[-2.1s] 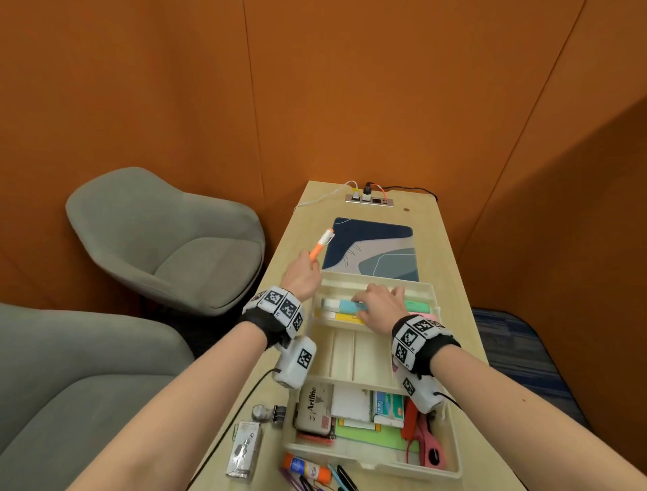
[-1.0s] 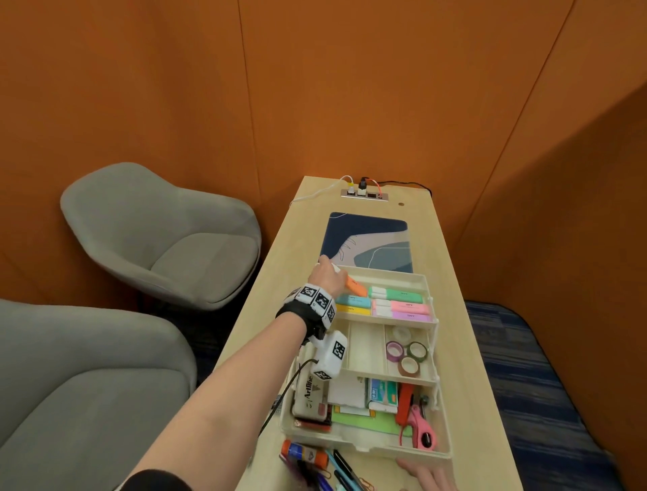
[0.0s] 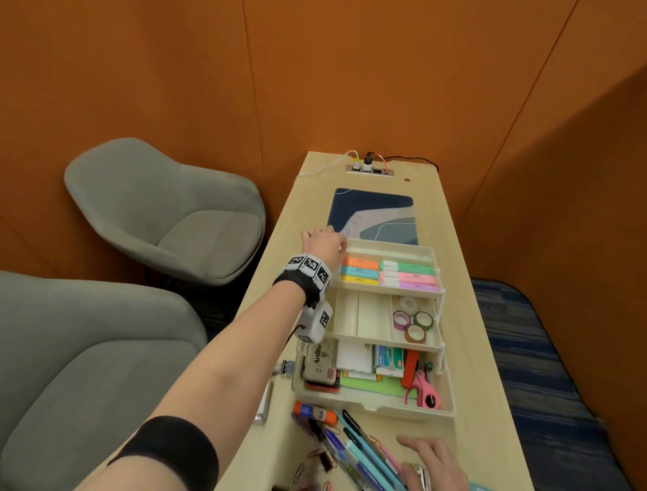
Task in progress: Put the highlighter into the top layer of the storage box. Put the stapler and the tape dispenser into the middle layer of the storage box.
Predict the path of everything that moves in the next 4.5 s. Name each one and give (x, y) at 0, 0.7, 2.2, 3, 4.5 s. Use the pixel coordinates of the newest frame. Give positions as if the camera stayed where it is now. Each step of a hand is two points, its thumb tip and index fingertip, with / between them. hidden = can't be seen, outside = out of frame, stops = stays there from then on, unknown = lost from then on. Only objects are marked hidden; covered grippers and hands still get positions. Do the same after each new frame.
small white box: (262, 403) (262, 403) (205, 436) (231, 393) hidden
small grey date stamp: (284, 368) (284, 368) hidden (317, 353) hidden
left hand: (344, 247)/(346, 246) (250, 463)/(254, 466) (210, 452)/(200, 423) (238, 405)/(230, 378) (320, 378)/(322, 369)
right hand: (391, 468)/(386, 432) outside (270, 376)/(262, 356) (327, 336)/(327, 332) (339, 380)/(339, 381)

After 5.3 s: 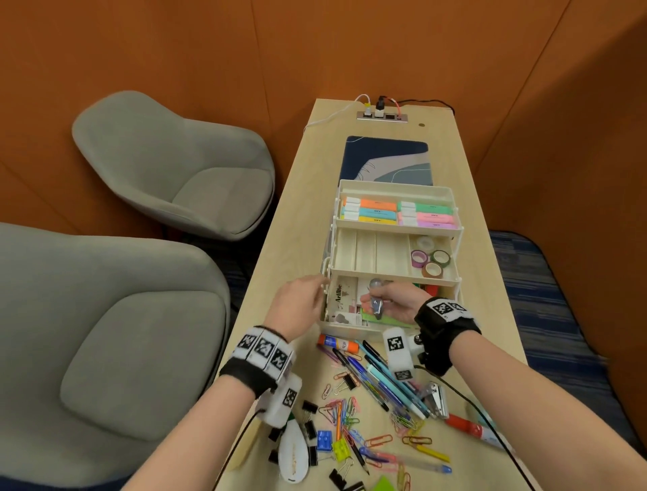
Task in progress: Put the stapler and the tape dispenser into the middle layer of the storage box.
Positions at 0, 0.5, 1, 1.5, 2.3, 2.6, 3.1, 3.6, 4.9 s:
small grey date stamp: (376, 300) (339, 299) (331, 296) stops
white correction tape with green tip: (293, 452) (293, 452) (293, 452) (293, 452) (293, 452) (300, 436) (264, 387) (259, 415) (354, 367)
beige correction tape: (244, 447) (244, 447) (244, 447) (244, 447) (244, 447) (244, 447) hidden hidden (364, 341)
left hand: (322, 289)/(331, 277) (290, 334)/(301, 323) (296, 328)/(307, 320) (288, 352)/(299, 345) (289, 398)/(268, 391) (319, 468)/(288, 419) (277, 399)/(266, 384) (267, 436)/(254, 408) (375, 358)/(384, 340)
right hand: (370, 294)/(369, 293) (344, 288)/(345, 288) (339, 292)/(336, 288) (415, 374)/(399, 368) (466, 459)/(446, 451) (450, 452)/(432, 449) (411, 416)/(394, 417) (410, 419)/(393, 419) (363, 330)/(355, 328)

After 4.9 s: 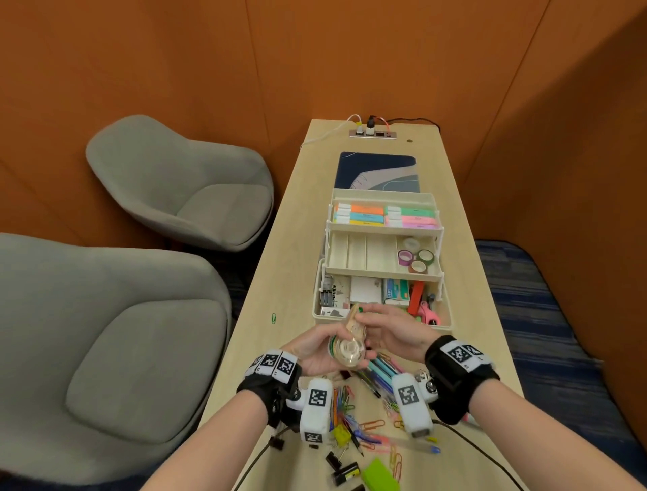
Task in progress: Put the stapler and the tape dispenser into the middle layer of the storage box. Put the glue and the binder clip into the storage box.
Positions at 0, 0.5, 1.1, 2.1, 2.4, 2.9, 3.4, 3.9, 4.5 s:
white correction tape with green tip: (345, 347) (341, 300) (350, 301) (346, 299) (346, 301) (346, 296) stops
beige correction tape: (355, 327) (353, 295) (352, 292) (342, 284) stops
blue glue bottle with orange cap: (493, 407) (493, 407) (493, 407) (493, 407) (493, 407) (493, 407) (493, 407) (493, 407) (480, 397)
left hand: (362, 336)/(372, 325) (340, 298)/(339, 284) (346, 295)/(343, 285) (332, 293)/(344, 283) (335, 295)/(347, 284) (342, 286)/(348, 278) (297, 359)/(305, 358) (303, 385)/(310, 386) (310, 386)/(317, 386)
right hand: (353, 316)/(346, 316) (354, 289)/(352, 287) (349, 288)/(350, 284) (354, 301)/(351, 299) (357, 298)/(351, 299) (370, 287)/(365, 278) (458, 387)/(441, 380) (481, 435)/(463, 428) (485, 395)/(474, 374)

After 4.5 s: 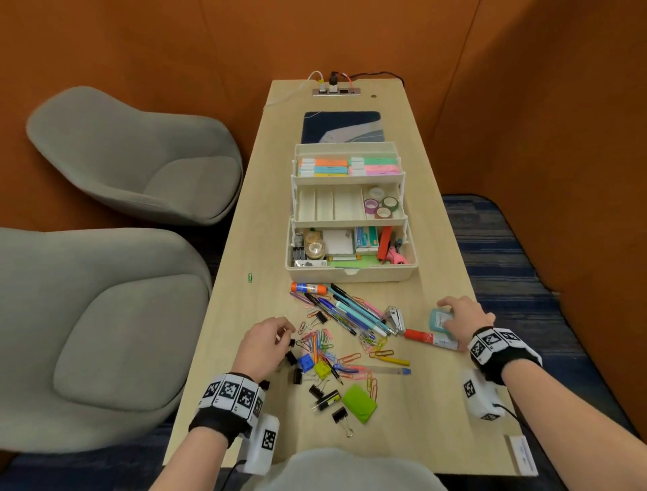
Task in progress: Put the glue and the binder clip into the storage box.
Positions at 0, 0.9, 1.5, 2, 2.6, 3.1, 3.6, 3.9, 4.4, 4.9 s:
blue glue bottle with orange cap: (444, 322) (388, 257) (336, 240) stops
orange and blue glue stick: (308, 289) (315, 289) (315, 287) (316, 285) (361, 246) (363, 246) (366, 245) hidden hidden hidden
small metal stapler: (394, 319) (394, 319) (394, 319) (394, 319) (394, 319) (394, 319) (394, 319) (394, 319) (391, 314) (404, 304)
left hand: (288, 329)/(295, 329) (306, 293)/(311, 284) (304, 313)/(310, 288) (305, 316)/(310, 296) (358, 246)/(354, 242) (350, 270)/(351, 269) (358, 245)/(361, 245) (303, 280)/(308, 276) (279, 317)/(285, 315) (281, 311)/(287, 310)
right hand: (448, 320)/(439, 304) (390, 255)/(385, 249) (337, 241)/(337, 240) (331, 236)/(331, 237) (412, 246)/(402, 238) (433, 283)/(421, 276) (431, 296)/(418, 291) (416, 319)/(404, 307) (389, 313)/(378, 300) (399, 307)/(392, 304)

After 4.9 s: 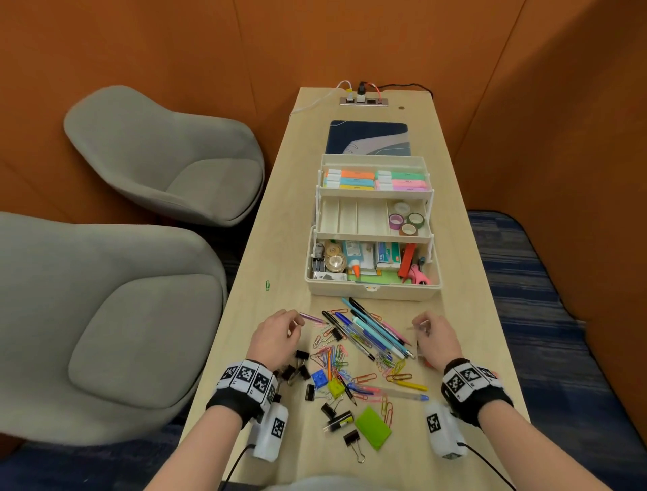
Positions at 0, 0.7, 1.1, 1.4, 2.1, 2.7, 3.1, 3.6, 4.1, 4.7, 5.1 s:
small metal stapler: (425, 326) (421, 347) (415, 355) (415, 347) (415, 330) stops
bunch of black binder clips: (295, 368) (295, 368) (299, 366) (302, 363) (276, 349) (278, 343) (267, 342) (271, 369) (277, 380) (274, 380) (279, 365)
second bunch of black binder clips: hidden hidden hidden hidden (304, 364) (319, 337) (309, 392) (314, 368) (338, 359) (322, 411) (319, 395)
left hand: (298, 324)/(303, 323) (281, 353)/(281, 350) (299, 368)/(300, 353) (298, 362)/(302, 351) (269, 348)/(281, 341) (288, 344)/(273, 336) (273, 338)/(277, 339) (289, 364)/(262, 366) (279, 367)/(267, 370) (279, 390)/(275, 375) (283, 369)/(280, 358)
right hand: (419, 329)/(413, 325) (416, 333)/(410, 327) (409, 325)/(405, 340) (397, 329)/(411, 321) (310, 355)/(303, 342) (314, 339)/(310, 337) (313, 395)/(304, 382) (307, 366)/(313, 362) (340, 344)/(330, 348) (320, 416)/(324, 397) (322, 390)/(319, 379)

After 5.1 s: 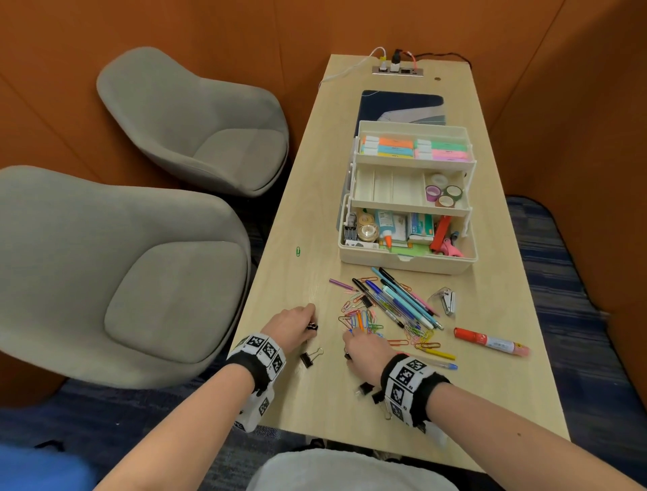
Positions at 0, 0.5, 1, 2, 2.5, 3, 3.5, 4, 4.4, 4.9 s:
bunch of black binder clips: (310, 326) (315, 310) (318, 289) (312, 343) (325, 326) (361, 325) (384, 373) (384, 390) (388, 280) (373, 191)
second bunch of black binder clips: (350, 355) (374, 323) (402, 307) (364, 297) (381, 304) (461, 334) (483, 362) (465, 344) (457, 311) (434, 250)
left hand: (315, 329)/(311, 320) (320, 308)/(313, 302) (321, 280)/(321, 284) (320, 357)/(309, 339) (332, 332)/(323, 333) (373, 317)/(374, 324) (405, 395)/(398, 379) (383, 398)/(390, 379) (408, 288)/(394, 283) (382, 182)/(384, 181)
right hand: (353, 351)/(349, 341) (368, 320)/(373, 320) (399, 293)/(400, 304) (360, 302)/(365, 289) (382, 294)/(385, 294) (448, 314)/(448, 316) (463, 326)/(474, 344) (444, 328)/(443, 320) (442, 290)/(442, 294) (429, 236)/(424, 240)

